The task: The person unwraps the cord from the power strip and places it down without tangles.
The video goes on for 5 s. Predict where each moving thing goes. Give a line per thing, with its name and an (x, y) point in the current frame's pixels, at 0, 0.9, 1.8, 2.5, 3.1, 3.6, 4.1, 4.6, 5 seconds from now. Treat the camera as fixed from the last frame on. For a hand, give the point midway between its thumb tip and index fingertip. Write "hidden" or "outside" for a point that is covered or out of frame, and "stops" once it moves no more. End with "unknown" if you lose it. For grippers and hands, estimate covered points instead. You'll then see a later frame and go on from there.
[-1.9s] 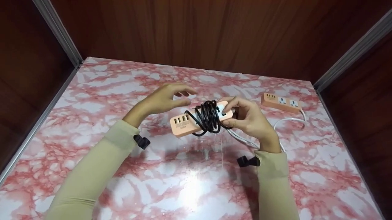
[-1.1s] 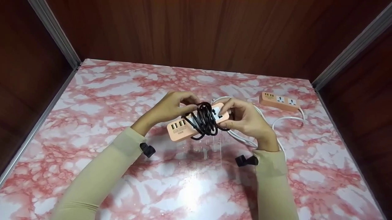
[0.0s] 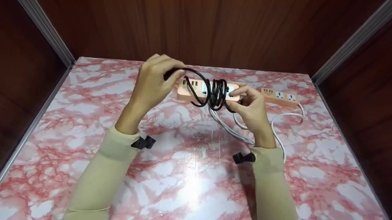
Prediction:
peach power strip with black cord: (209, 92) (220, 81) (224, 80) (214, 92) (211, 94) (214, 91) (216, 88) (218, 87) (219, 85)
left hand: (188, 67) (183, 94) (183, 96) (178, 85) (175, 78) (177, 79) (175, 83) (170, 92) (155, 101)
right hand: (232, 98) (243, 90) (247, 89) (237, 98) (233, 98) (235, 95) (236, 93) (239, 93) (240, 92)

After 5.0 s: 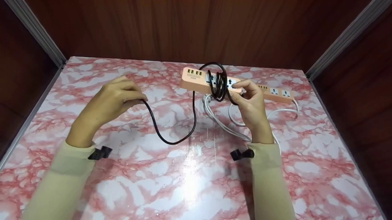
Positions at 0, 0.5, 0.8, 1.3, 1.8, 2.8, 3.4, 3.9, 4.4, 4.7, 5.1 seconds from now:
left hand: (148, 100) (133, 109) (133, 116) (131, 123) (135, 122) (188, 97) (193, 93) (193, 93) (185, 86) (182, 81) (176, 77)

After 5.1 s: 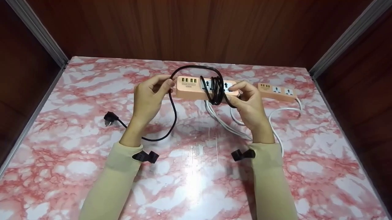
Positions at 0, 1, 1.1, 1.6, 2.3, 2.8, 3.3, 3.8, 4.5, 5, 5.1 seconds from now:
peach power strip with black cord: (208, 89) (211, 84) (212, 84) (214, 82) stops
left hand: (176, 78) (179, 80) (181, 81) (184, 92) (183, 103) (182, 107) (180, 108) (170, 101) (159, 109) (146, 120) (144, 122)
right hand: (230, 93) (234, 89) (234, 89) (237, 88) stops

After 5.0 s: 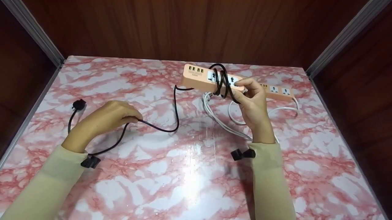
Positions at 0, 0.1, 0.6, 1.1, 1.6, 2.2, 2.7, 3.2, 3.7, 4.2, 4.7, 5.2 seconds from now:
left hand: (143, 120) (142, 122) (138, 129) (151, 101) (173, 86) (187, 86) (188, 91) (186, 88) (181, 80) (177, 72) (177, 71) (181, 76)

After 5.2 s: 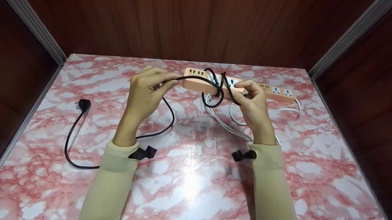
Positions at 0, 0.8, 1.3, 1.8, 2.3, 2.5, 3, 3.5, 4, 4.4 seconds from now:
left hand: (182, 77) (181, 90) (181, 95) (178, 99) (174, 96) (173, 94) (169, 87) (169, 72) (164, 52) (163, 33)

